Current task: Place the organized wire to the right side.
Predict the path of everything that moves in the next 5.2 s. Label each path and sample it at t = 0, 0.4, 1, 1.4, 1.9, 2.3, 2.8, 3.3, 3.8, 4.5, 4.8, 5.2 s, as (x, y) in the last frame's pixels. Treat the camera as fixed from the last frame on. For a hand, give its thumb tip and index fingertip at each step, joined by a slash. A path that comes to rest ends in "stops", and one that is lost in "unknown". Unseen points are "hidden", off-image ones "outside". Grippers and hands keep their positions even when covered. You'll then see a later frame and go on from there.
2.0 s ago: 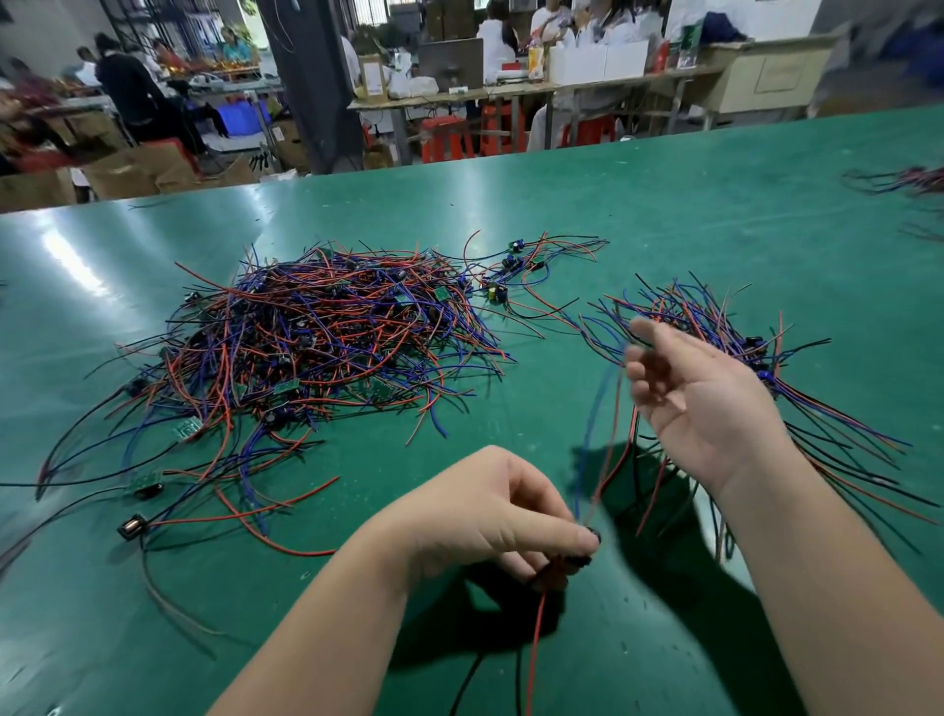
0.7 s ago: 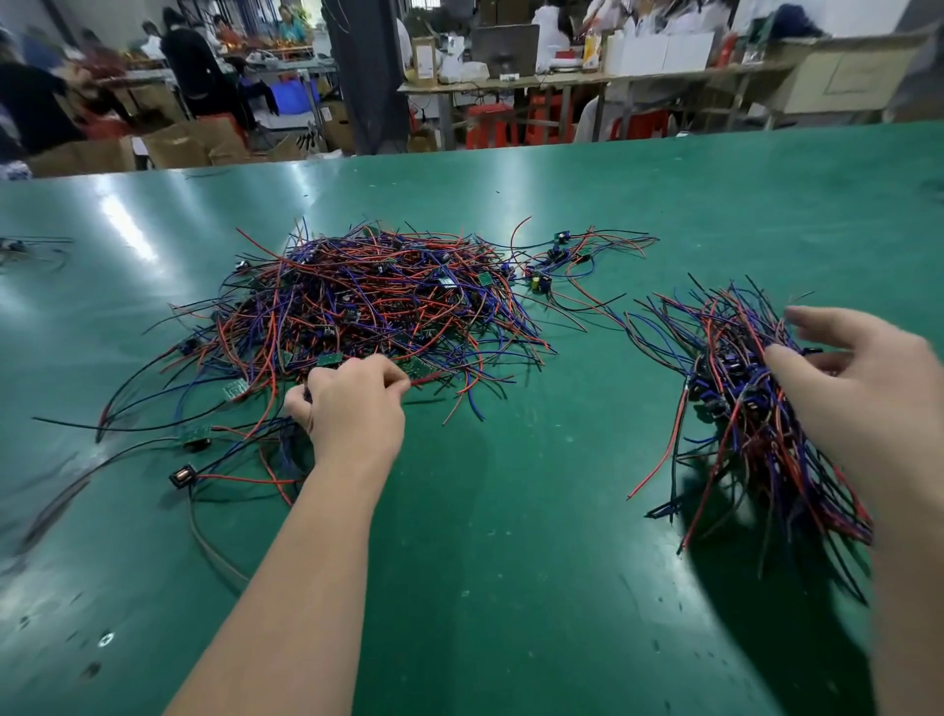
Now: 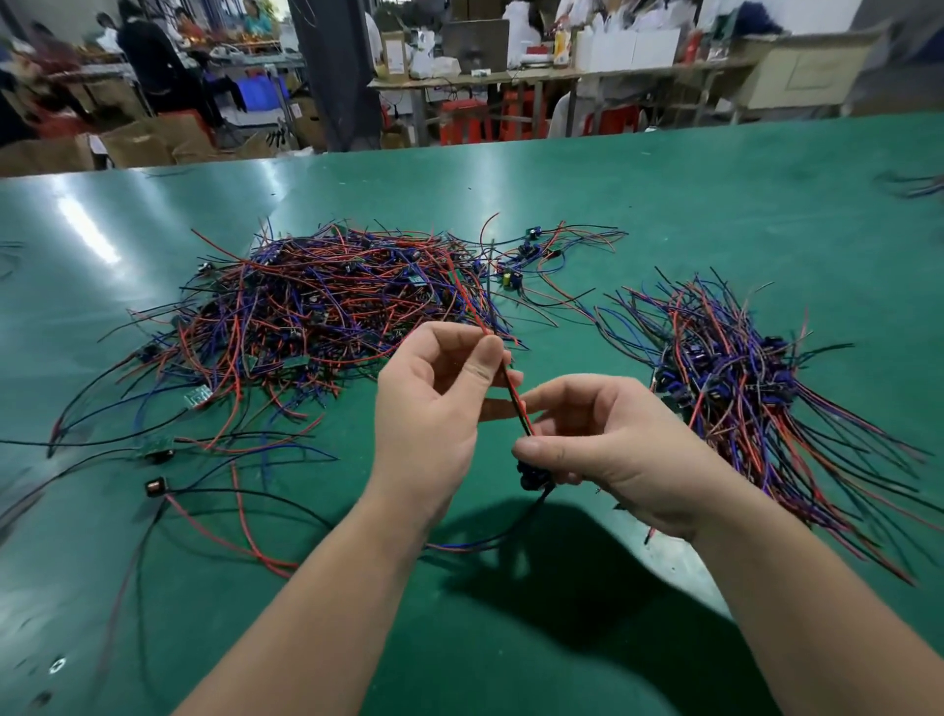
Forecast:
small circuit board with colored wires: (534, 472) (549, 425) (581, 460) (533, 357) (608, 375) (585, 453) (558, 442) (658, 352) hidden hidden hidden hidden
small circuit board with colored wires: hidden hidden hidden hidden hidden hidden hidden hidden hidden (392, 355) (507, 439) (556, 380)
left hand: (498, 338)/(492, 340) (552, 396)/(562, 377) (589, 466)/(588, 474) (522, 355)/(550, 356) (594, 445)/(606, 433) (599, 464)/(586, 466) (575, 452)/(558, 458) (505, 372)/(511, 394) (387, 400)/(364, 355) (410, 329)/(411, 318) (498, 346)/(523, 351) (550, 394)/(548, 368)
right hand: (522, 458)/(515, 429) (556, 399)/(548, 395) (698, 308)/(712, 322) (602, 385)/(605, 358) (613, 337)/(598, 343) (577, 373)/(593, 392) (711, 301)/(696, 319) (647, 361)/(635, 338) (686, 362)/(678, 335) (602, 383)/(584, 375) (496, 445)/(497, 399) (571, 378)/(583, 319)

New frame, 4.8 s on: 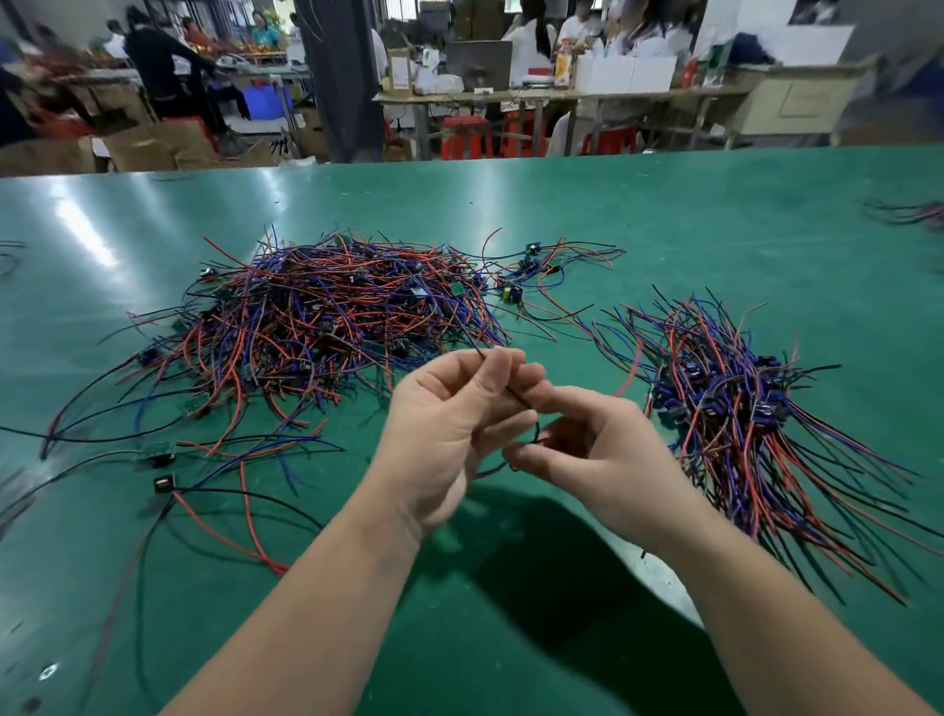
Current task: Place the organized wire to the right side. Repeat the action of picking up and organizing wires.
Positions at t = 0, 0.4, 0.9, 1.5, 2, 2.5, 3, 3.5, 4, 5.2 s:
small circuit board with colored wires: (509, 450) (558, 393) (566, 386) (562, 436) (558, 473) (512, 404) (529, 394) (536, 438) (571, 489) hidden
left hand: (503, 358)/(527, 364) (552, 407)/(550, 381) (551, 406)/(563, 409) (570, 454)/(569, 447) (571, 495)/(582, 474) (522, 405)/(511, 384) (538, 412)/(510, 407) (541, 411)/(559, 428) (586, 496)/(592, 484) (421, 409)/(414, 367)
right hand: (497, 456)/(499, 411) (573, 392)/(585, 335) (590, 382)/(581, 354) (563, 421)/(559, 425) (679, 330)/(666, 348) (596, 393)/(588, 373) (561, 392)/(546, 377) (553, 409)/(548, 413) (666, 345)/(668, 351) (703, 368)/(734, 333)

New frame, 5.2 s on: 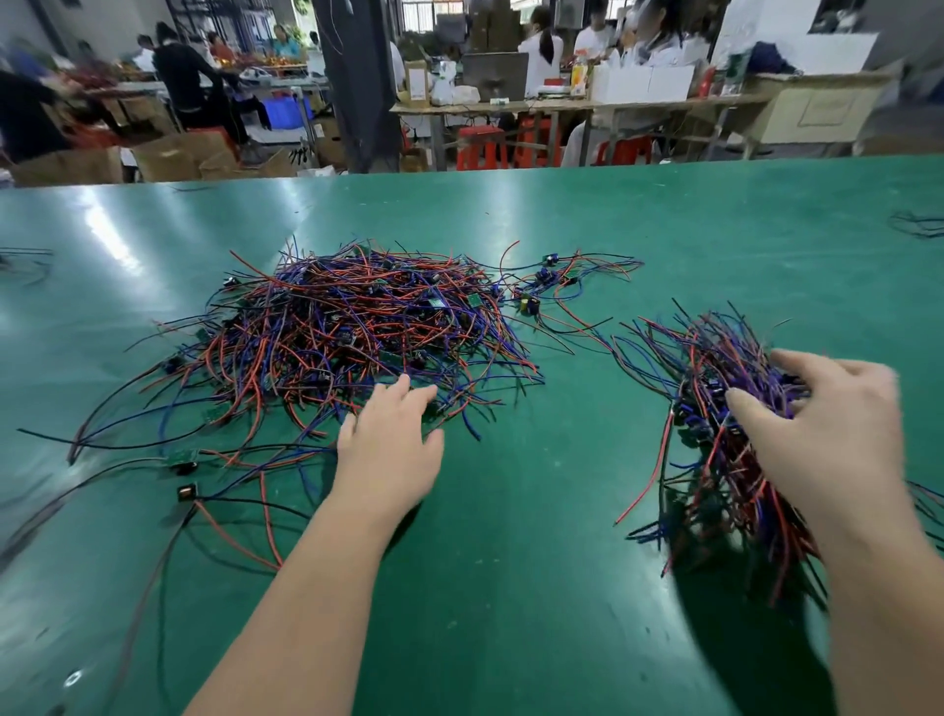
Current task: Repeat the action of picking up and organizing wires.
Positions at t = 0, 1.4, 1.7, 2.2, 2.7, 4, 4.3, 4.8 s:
small circuit board with colored wires: hidden (602, 431) (607, 433) (619, 510) (616, 525) (594, 473) (588, 468) (653, 378)
left hand: (438, 422)/(432, 380) (599, 426)/(573, 408) (590, 416)/(609, 439) (638, 508)/(622, 514) (629, 521)/(660, 517) (618, 481)/(606, 461) (613, 473)/(592, 457) (517, 375)/(540, 385)
right hand: (727, 387)/(760, 351) (612, 410)/(610, 400) (618, 407)/(616, 403) (694, 359)/(716, 370) (795, 327)/(766, 377) (732, 338)/(725, 369) (803, 336)/(803, 322) (628, 382)/(641, 353)

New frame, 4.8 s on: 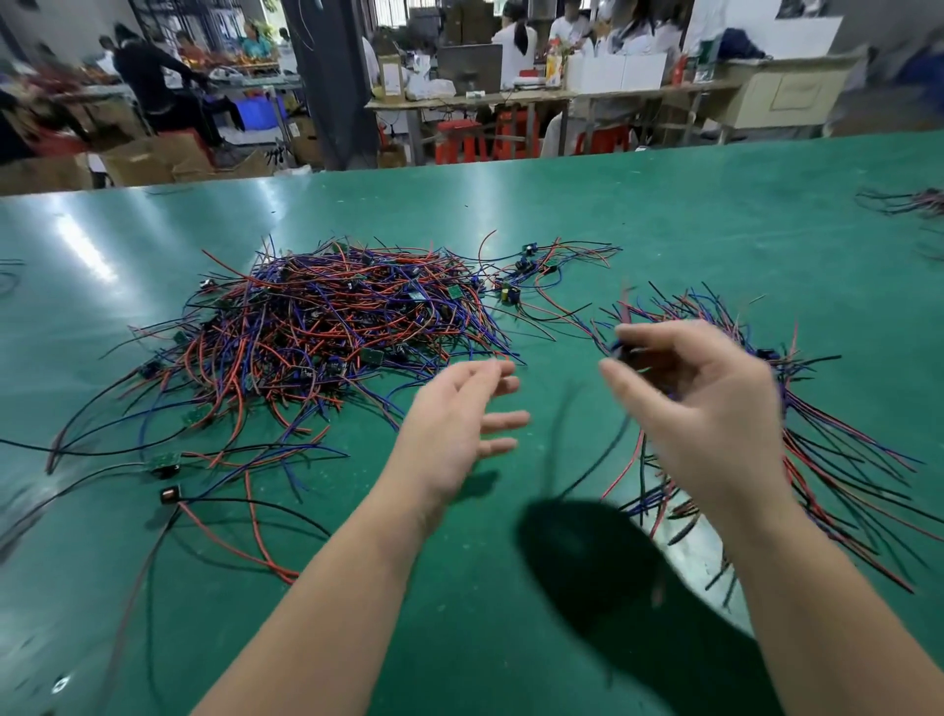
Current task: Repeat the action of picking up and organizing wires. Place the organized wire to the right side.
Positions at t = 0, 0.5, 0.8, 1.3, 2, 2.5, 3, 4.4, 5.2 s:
small circuit board with colored wires: hidden hidden (396, 391) (569, 343) (550, 410) (567, 513) (517, 402) (575, 456) (543, 438)
left hand: (495, 359)/(518, 368) (393, 407)/(385, 393) (421, 371)/(420, 370) (553, 476)/(551, 459) (569, 434)/(559, 431) (583, 535)/(613, 507) (581, 426)/(526, 403) (580, 459)/(547, 420) (551, 438)/(547, 424)
right hand: (602, 360)/(613, 331) (686, 354)/(709, 300) (638, 374)/(629, 338) (611, 348)/(570, 360) (566, 386)/(572, 390) (672, 325)/(679, 343) (560, 430)/(542, 411) (560, 428)/(546, 422) (545, 446)/(547, 403)

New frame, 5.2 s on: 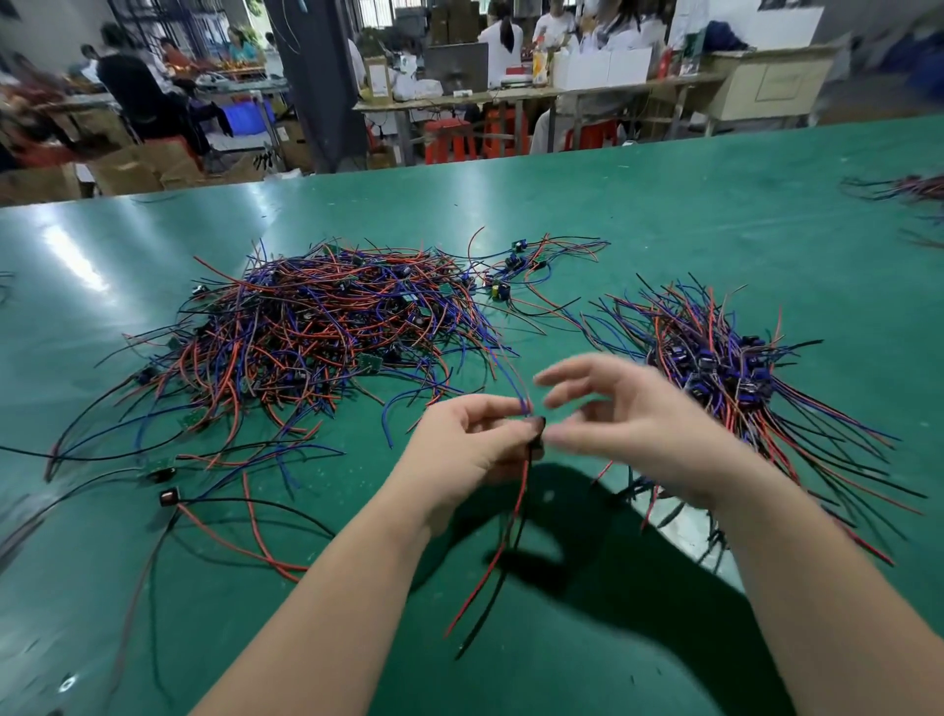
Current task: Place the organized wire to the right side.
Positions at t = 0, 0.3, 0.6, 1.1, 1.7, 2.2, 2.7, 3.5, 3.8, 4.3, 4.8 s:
small circuit board with colored wires: (535, 430) (559, 399) (723, 332) (788, 433) stops
small circuit board with colored wires: hidden hidden hidden (354, 396) (383, 389) (448, 355) (535, 371) (549, 389) (544, 387) (593, 349) (558, 398)
left hand: (542, 428)/(538, 415) (537, 406)/(554, 389) (380, 377)/(382, 344) (343, 406)/(353, 393) (377, 393)/(392, 378) (439, 357)/(441, 337) (518, 394)/(542, 378) (521, 401)/(551, 353) (525, 393)/(531, 382) (557, 415)/(553, 426) (552, 387)/(564, 415)
right hand: (535, 435)/(536, 394) (546, 409)/(538, 384) (711, 331)/(695, 299) (609, 383)/(596, 353) (570, 400)/(557, 391) (538, 420)/(507, 408) (557, 373)/(527, 368) (555, 382)/(550, 365) (557, 387)/(538, 368) (610, 328)/(593, 339) (564, 371)/(557, 379)

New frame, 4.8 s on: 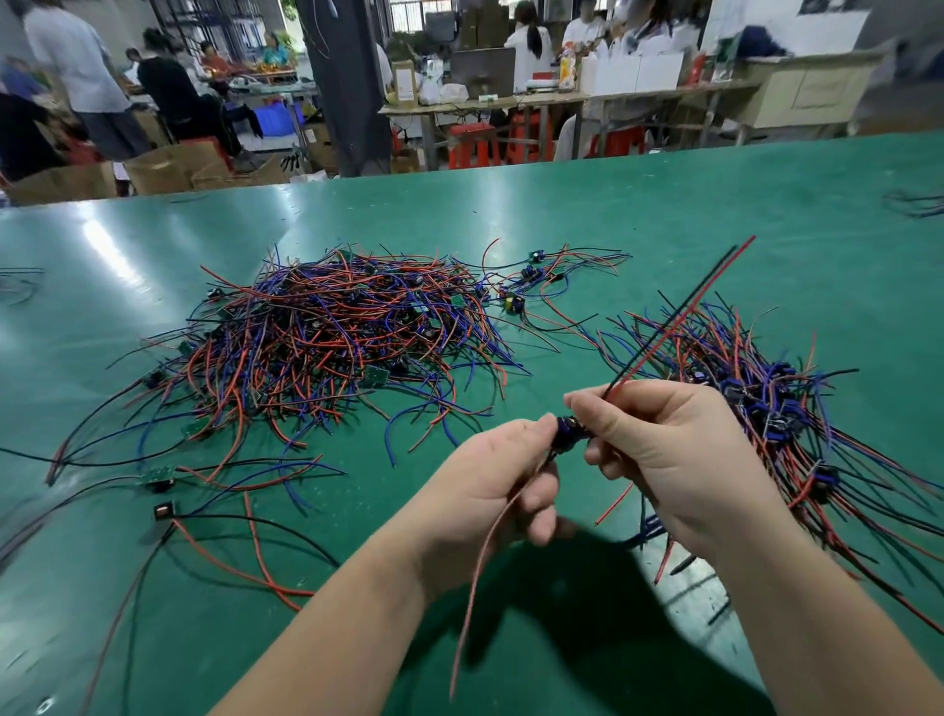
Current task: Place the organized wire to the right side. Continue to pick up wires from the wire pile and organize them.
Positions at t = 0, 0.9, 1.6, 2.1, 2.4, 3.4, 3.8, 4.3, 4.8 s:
small circuit board with colored wires: (566, 433) (552, 531) (444, 407) (550, 444) (586, 439) (546, 523) (539, 436) hidden hidden
left hand: (561, 421)/(573, 449) (566, 555)/(600, 528) (428, 415)/(450, 384) (589, 483)/(541, 439) (540, 463)/(578, 442) (565, 525)/(570, 521) (523, 422)/(541, 444) (394, 426)/(394, 406) (399, 387)/(372, 327)
right hand: (573, 406)/(566, 413) (617, 362)/(607, 381) (601, 385)/(576, 415) (556, 409)/(526, 412) (581, 399)/(567, 398) (641, 356)/(664, 326) (521, 445)/(527, 422) (737, 360)/(783, 311) (584, 419)/(569, 386)

